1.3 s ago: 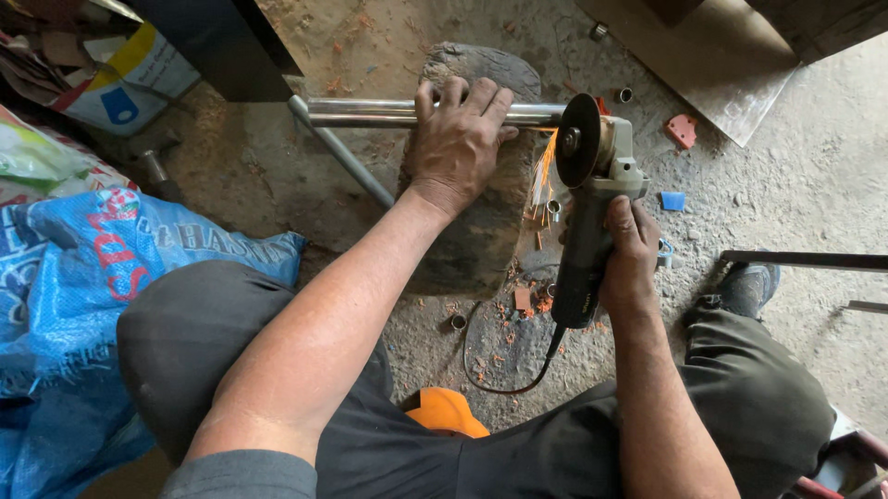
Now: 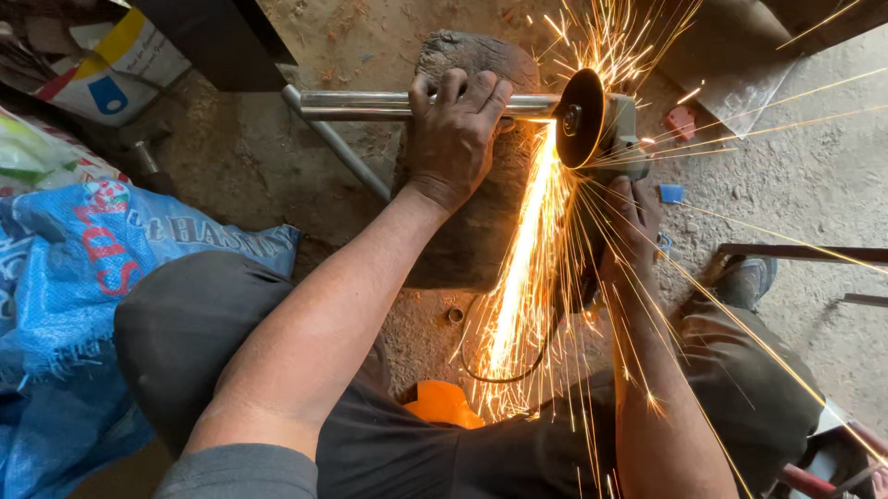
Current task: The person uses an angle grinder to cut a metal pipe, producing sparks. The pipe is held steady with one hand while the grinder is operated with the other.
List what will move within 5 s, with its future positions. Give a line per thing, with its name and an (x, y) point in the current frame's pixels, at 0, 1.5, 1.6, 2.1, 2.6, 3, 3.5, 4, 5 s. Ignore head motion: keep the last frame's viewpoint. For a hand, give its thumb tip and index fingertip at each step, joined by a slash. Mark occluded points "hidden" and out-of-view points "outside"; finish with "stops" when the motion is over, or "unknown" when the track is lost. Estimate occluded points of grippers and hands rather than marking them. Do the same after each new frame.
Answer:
corded angle grinder: (597, 187) (592, 196) (595, 196) (596, 190) (597, 190) (636, 173) (629, 214) (599, 214) (592, 211)
left hand: (486, 108)/(503, 79) (504, 112)/(508, 81) (499, 108)/(507, 79) (491, 108)/(508, 81) (493, 110)/(509, 82) (511, 117)/(511, 83) stops
right hand: (622, 180)/(602, 181) (622, 188)/(605, 210) (623, 189)/(607, 210) (621, 182)/(600, 193) (624, 182)/(603, 188) (692, 182)/(644, 162) (682, 206)/(638, 195) (638, 202)/(595, 201) (622, 207)/(594, 207)

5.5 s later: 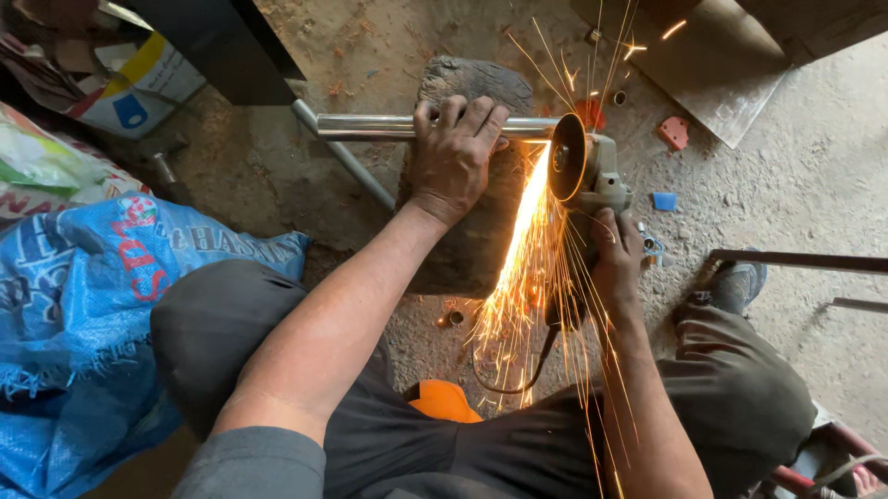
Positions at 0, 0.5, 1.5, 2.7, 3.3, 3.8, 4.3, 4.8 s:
corded angle grinder: (584, 219) (587, 212) (613, 199) (606, 209) (591, 214) (588, 211) (589, 232) (579, 238)
shiny steel pipe: (440, 128) (439, 129) (444, 130) (443, 128) (440, 127) (440, 125) (443, 145) (435, 155)
left hand: (497, 136)/(502, 106) (489, 130)/(501, 106) (502, 141)/(503, 110) (498, 138)/(504, 110) (497, 136)/(504, 109) (499, 135)/(506, 107) (495, 154)/(507, 131) (478, 164)/(498, 139)
right hand: (605, 208)/(589, 207) (608, 203)/(587, 205) (653, 202)/(613, 190) (643, 203)/(606, 201) (624, 210)/(591, 211) (620, 207)/(592, 210) (615, 225)/(597, 222) (604, 228)/(585, 224)

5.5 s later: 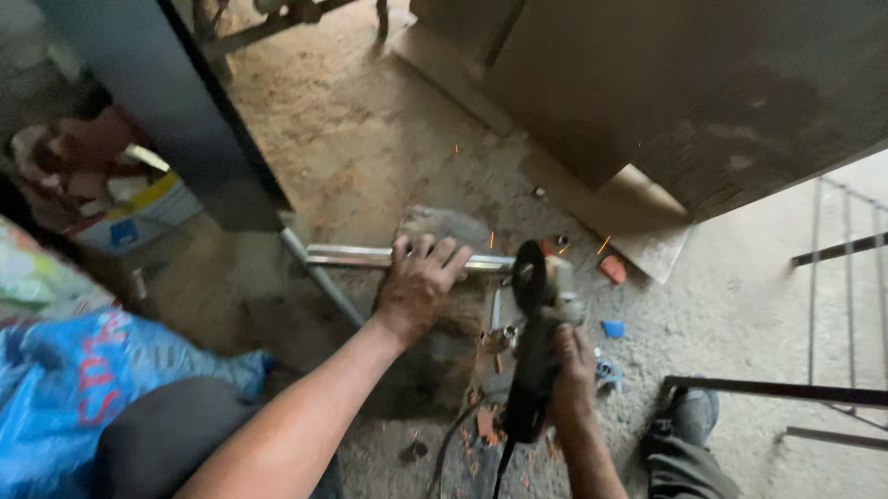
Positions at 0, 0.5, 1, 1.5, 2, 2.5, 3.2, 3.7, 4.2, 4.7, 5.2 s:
corded angle grinder: (538, 337) (545, 330) (541, 330) (542, 326) (541, 322) (564, 317) (540, 324) (541, 321) (543, 320) (545, 326) (539, 325)
shiny steel pipe: (409, 259) (418, 250) (416, 247) (417, 245) (415, 244) (420, 245) (414, 244) stops
left hand: (461, 276)/(467, 252) (467, 264)/(468, 241) (467, 259)/(470, 235) (454, 255)/(470, 234) (452, 254)/(470, 234) (466, 259)/(472, 235) (469, 257)/(466, 232) (465, 256)/(466, 230) (456, 254)/(466, 232) (467, 260)/(466, 232) (468, 254)/(467, 229)
right hand: (563, 330)/(543, 326) (572, 326)/(546, 327) (568, 324)/(548, 331) (566, 320)/(548, 319) (563, 315)/(547, 317) (599, 319)/(571, 317) (565, 318)/(541, 322) (563, 318)/(546, 323) (564, 317)/(549, 315) (572, 321)/(547, 321) (564, 319)/(541, 322)

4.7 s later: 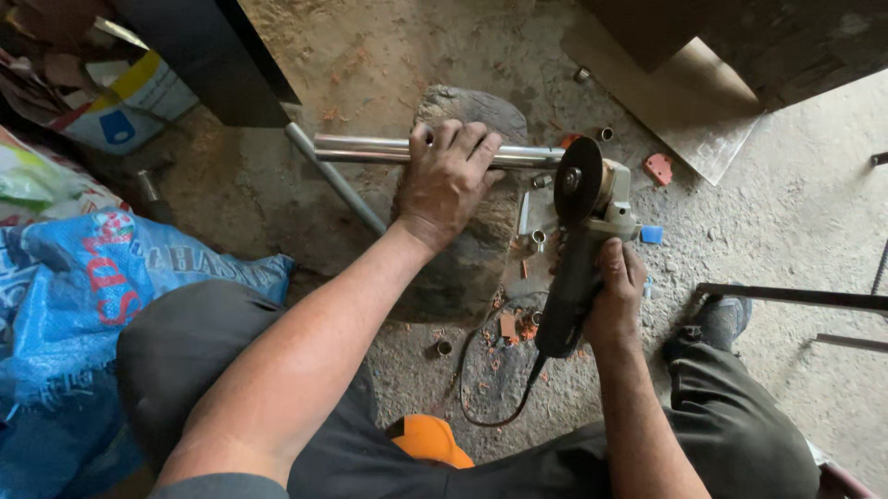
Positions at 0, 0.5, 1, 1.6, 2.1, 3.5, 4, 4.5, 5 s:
corded angle grinder: (584, 245) (577, 245) (582, 239) (579, 235) (569, 241) (607, 219) (578, 225) stops
left hand: (497, 172)/(496, 137) (498, 164)/(496, 133) (490, 161)/(497, 132) (489, 158)/(496, 131) (499, 162)/(500, 131) (505, 160)/(504, 130) (506, 161)/(504, 130) (491, 151)/(505, 129) (494, 155)/(505, 131)
right hand: (617, 240)/(585, 240) (609, 238)/(578, 242) (612, 235)/(589, 241) (609, 228)/(588, 240) (600, 227)/(576, 229) (654, 224)/(613, 212) (612, 222)/(576, 217) (610, 222)/(582, 225) (607, 221)/(595, 241)

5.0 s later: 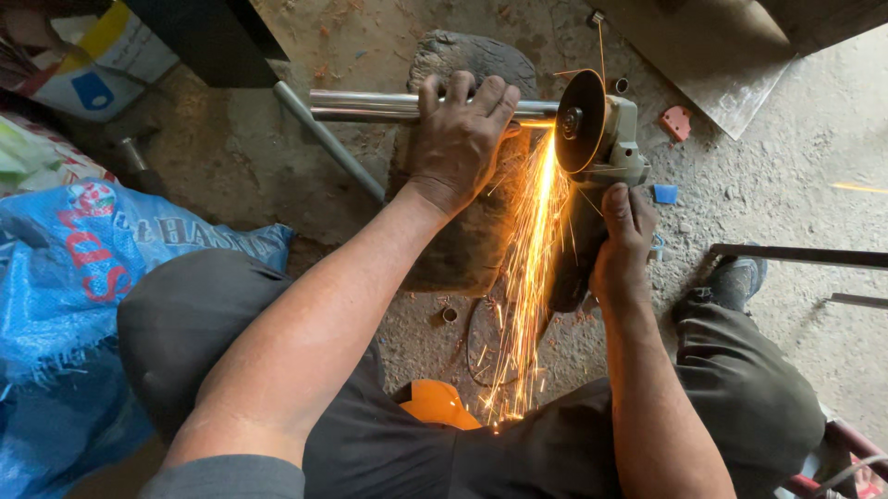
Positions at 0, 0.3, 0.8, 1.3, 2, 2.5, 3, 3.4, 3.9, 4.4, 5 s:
corded angle grinder: (590, 190) (587, 193) (585, 197) (584, 200) (595, 197) (584, 202) (585, 204) (585, 197) (585, 197) (610, 185) (585, 200)
right hand: (620, 185)/(606, 207) (614, 194)/(599, 206) (613, 194)/(595, 204) (612, 198)/(594, 195) (632, 189)/(606, 204) (617, 193)/(595, 208) (611, 195)/(589, 196) (615, 192)/(593, 193) (612, 190)/(592, 187) (652, 190)/(622, 195) (617, 193)/(585, 195)

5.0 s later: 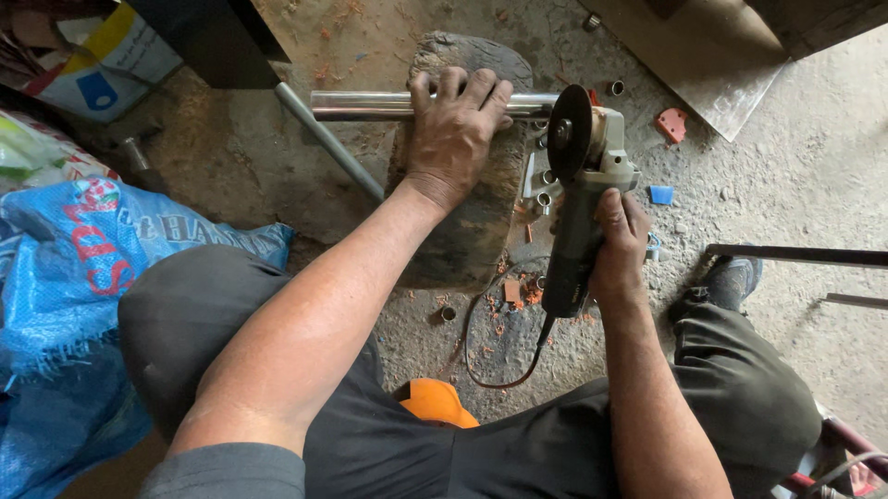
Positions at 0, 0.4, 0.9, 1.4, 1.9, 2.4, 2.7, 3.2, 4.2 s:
corded angle grinder: (583, 198) (584, 195) (583, 194) (586, 193) (605, 186) (583, 192) (580, 193) (583, 192) (608, 174)
left hand: (506, 115)/(505, 81) (499, 111)/(507, 79) (487, 110)/(507, 80) (492, 112)/(507, 82) (507, 121)/(510, 82) (506, 109)/(506, 72) stops
right hand: (614, 191)/(583, 194) (613, 187)/(592, 196) (611, 189)/(589, 199) (612, 185)/(591, 184) (646, 180)/(615, 195) (615, 186)/(583, 188) (610, 186)/(581, 188) (614, 185)/(589, 190) (647, 182)/(613, 177)

